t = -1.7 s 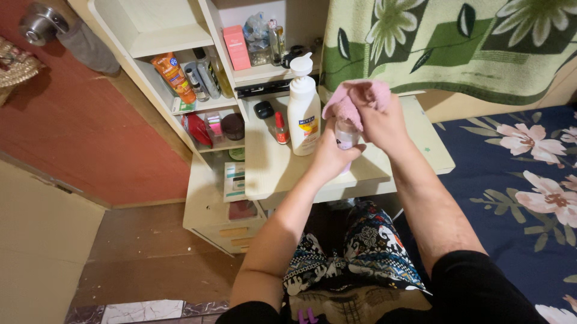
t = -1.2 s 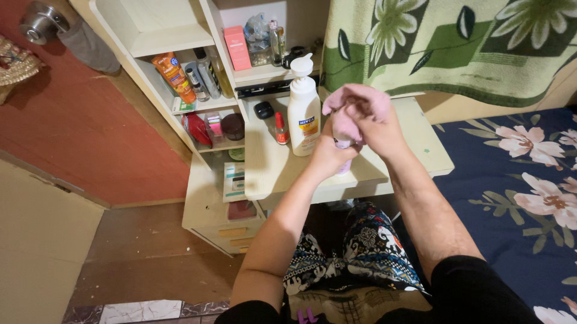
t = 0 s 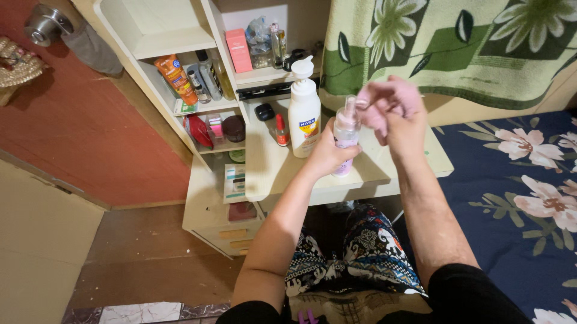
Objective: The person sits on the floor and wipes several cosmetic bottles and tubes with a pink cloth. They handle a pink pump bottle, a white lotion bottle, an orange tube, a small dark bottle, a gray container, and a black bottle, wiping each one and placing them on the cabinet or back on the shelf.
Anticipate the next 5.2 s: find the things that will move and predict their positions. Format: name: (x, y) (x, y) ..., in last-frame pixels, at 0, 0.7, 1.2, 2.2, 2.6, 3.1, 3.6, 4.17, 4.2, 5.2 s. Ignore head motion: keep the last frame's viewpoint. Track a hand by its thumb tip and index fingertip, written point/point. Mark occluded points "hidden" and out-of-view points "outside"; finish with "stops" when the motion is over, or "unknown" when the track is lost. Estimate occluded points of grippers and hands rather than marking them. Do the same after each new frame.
pink cloth: (386, 101) (364, 115) (402, 106) (311, 122) (352, 116) (350, 118) (341, 126) (344, 138) (344, 138) (337, 163)
pink pump bottle: (345, 137) (343, 136) (345, 135) (345, 140) (347, 141) (350, 139) (349, 135) (359, 129) (360, 129) (366, 137)
left hand: (359, 148)/(350, 123) (360, 147)/(348, 120) (361, 148)/(345, 118) (312, 122)/(314, 122) (369, 127)/(357, 104) (369, 123)/(350, 101) (358, 128)/(345, 105) (352, 139)/(350, 123) (353, 140)/(350, 122) (331, 139)/(336, 134)
right hand: (382, 107)/(381, 84) (351, 127)/(353, 110) (407, 103)/(402, 92) (356, 138)/(395, 77) (344, 154)/(343, 131) (346, 152)/(347, 130) (345, 153)/(345, 129) (351, 152)/(353, 127) (352, 152)/(354, 127) (353, 153)/(357, 131)

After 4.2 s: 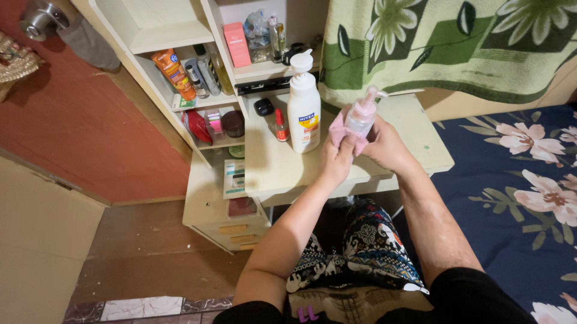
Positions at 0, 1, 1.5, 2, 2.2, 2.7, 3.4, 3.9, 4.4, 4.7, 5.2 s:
pink cloth: (343, 133) (336, 158) (338, 131) (318, 127) (292, 124) (224, 122) (151, 13) (179, 34) (149, 33) (136, 32) (166, 30)
pink pump bottle: (359, 123) (366, 132) (361, 127) (341, 121) (339, 122) (324, 103) stops
left hand: (352, 135)/(349, 116) (330, 134)/(335, 129) (342, 139)/(349, 132) (320, 137)/(322, 128) (290, 140)/(283, 127) (225, 128)/(222, 115) (148, 29)/(140, 8) (174, 36)/(182, 37) (139, 38)/(146, 33) (145, 41)/(148, 37) (175, 41)/(180, 36)
right hand: (351, 147)/(353, 122) (352, 148)/(356, 126) (349, 144)/(354, 124) (333, 136)/(338, 108) (329, 136)/(335, 110) (342, 125)/(359, 94) (241, 111)/(237, 89) (208, 121)/(204, 110) (204, 121)/(199, 109) (204, 117)/(198, 106) (205, 102)/(196, 72)

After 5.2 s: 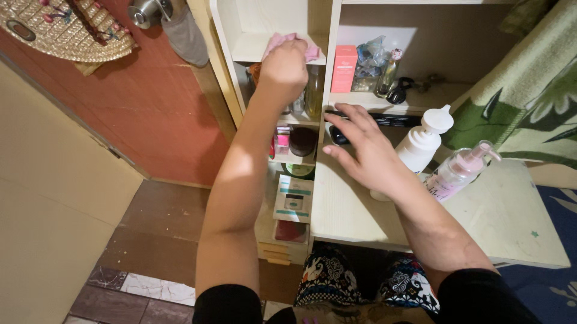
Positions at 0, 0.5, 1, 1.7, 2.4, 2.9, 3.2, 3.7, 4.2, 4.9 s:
pink cloth: (290, 45) (309, 36) (309, 49) (247, 47) (281, 47) (309, 57) (327, 148) (331, 183) (338, 217) (346, 225)
left hand: (297, 60)/(302, 54) (313, 45)/(318, 47) (307, 61)/(314, 58) (269, 52)/(269, 52) (307, 46)/(315, 39) (298, 60)/(311, 47) (326, 126)/(327, 122) (322, 132)/(321, 128) (394, 180)/(381, 138) (419, 182)/(395, 155)
right hand: (326, 151)/(328, 115) (322, 155)/(322, 116) (323, 161)/(321, 121) (330, 170)/(329, 129) (333, 173)/(332, 135) (331, 173)/(330, 138) (326, 163)/(336, 133) (336, 176)/(339, 158) (349, 200)/(348, 185) (357, 217)/(353, 212)

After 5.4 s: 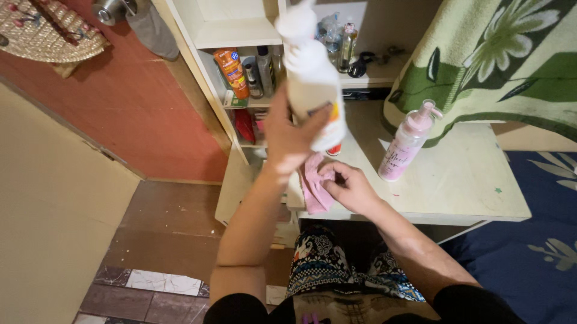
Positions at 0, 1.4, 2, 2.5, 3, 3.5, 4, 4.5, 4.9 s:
pink cloth: (314, 184) (323, 151) (278, 95) (234, 17) (241, 33) (249, 51) (333, 136) (363, 195) (398, 201)
white Nivea lotion bottle: (312, 83) (273, 13) (265, 2) stops
left hand: (327, 108)/(302, 77) outside (267, 77)/(270, 65) outside unknown
right hand: (325, 185)/(322, 174) (327, 150)/(328, 139) (310, 117)/(322, 72) (308, 126)/(311, 93) (304, 133)/(301, 106) (307, 135)/(306, 109) (341, 139)/(338, 120) (381, 183)/(375, 175) (432, 189)/(424, 180)

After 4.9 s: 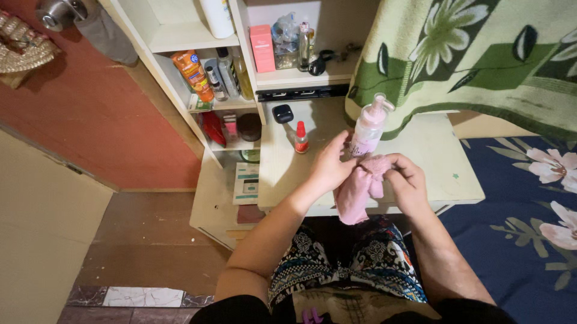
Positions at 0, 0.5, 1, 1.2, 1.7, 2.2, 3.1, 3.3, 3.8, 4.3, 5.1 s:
pink cloth: (359, 187) (375, 186) (352, 167) (345, 160) (330, 142) (321, 135) (316, 130) (315, 131) (324, 134) (322, 137) (308, 141)
pink pump bottle: (368, 131) (365, 132) (306, 121) (263, 97) (187, 54) (166, 12) outside outside outside stops
small red-capped bottle: (300, 139) (300, 139) (300, 139) (300, 139) (300, 139) (300, 139) (300, 139) (300, 139) (300, 139) (296, 130) (212, 69)
left hand: (361, 159)/(349, 131) (367, 160)/(354, 143) (322, 152)/(307, 125) (286, 135)/(271, 107) (223, 87)/(206, 64) (190, 23)/outside outside (192, 2)/outside (255, 85)/(251, 77) (301, 143)/(292, 121) (227, 79)/(215, 68)
right hand: (387, 173)/(379, 165) (402, 167)/(396, 157) (372, 147)/(367, 141) (360, 135)/(356, 129) (334, 113)/(322, 108) (324, 107)/(312, 101) (317, 103)/(305, 99) (317, 105)/(305, 101) (328, 107)/(315, 101) (325, 109)/(312, 104) (307, 114)/(294, 111)

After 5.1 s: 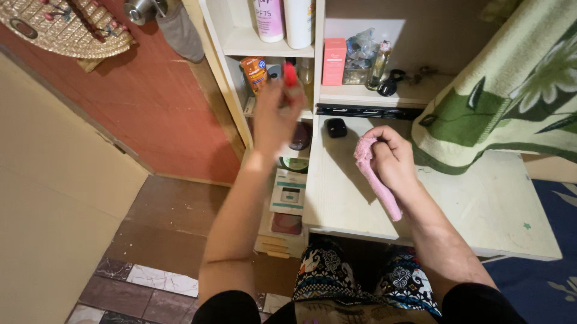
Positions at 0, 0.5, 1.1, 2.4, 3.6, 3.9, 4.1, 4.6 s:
pink cloth: (373, 175) (353, 183) (354, 181) (352, 188) (353, 147) (345, 155) (348, 151) (350, 164)
small red-capped bottle: (288, 85) (244, 15) (247, 19) (246, 30) hidden hidden hidden hidden
orange tube: (255, 75) (255, 75) (255, 75) (252, 81) (346, 178) stops
left hand: (302, 97)/(292, 85) (250, 26)/outside (248, 26)/(239, 9) (263, 97)/(248, 86) (357, 197)/(340, 166) (359, 202)/(347, 167) (359, 203)/(348, 169) (353, 197)/(345, 170)
right hand: (378, 145)/(365, 140) (355, 156)/(343, 153) (356, 155)/(344, 152) (352, 155)/(345, 152) (337, 166)/(336, 143) (340, 148)/(344, 140) (348, 135)/(346, 149) (351, 154)/(357, 139)

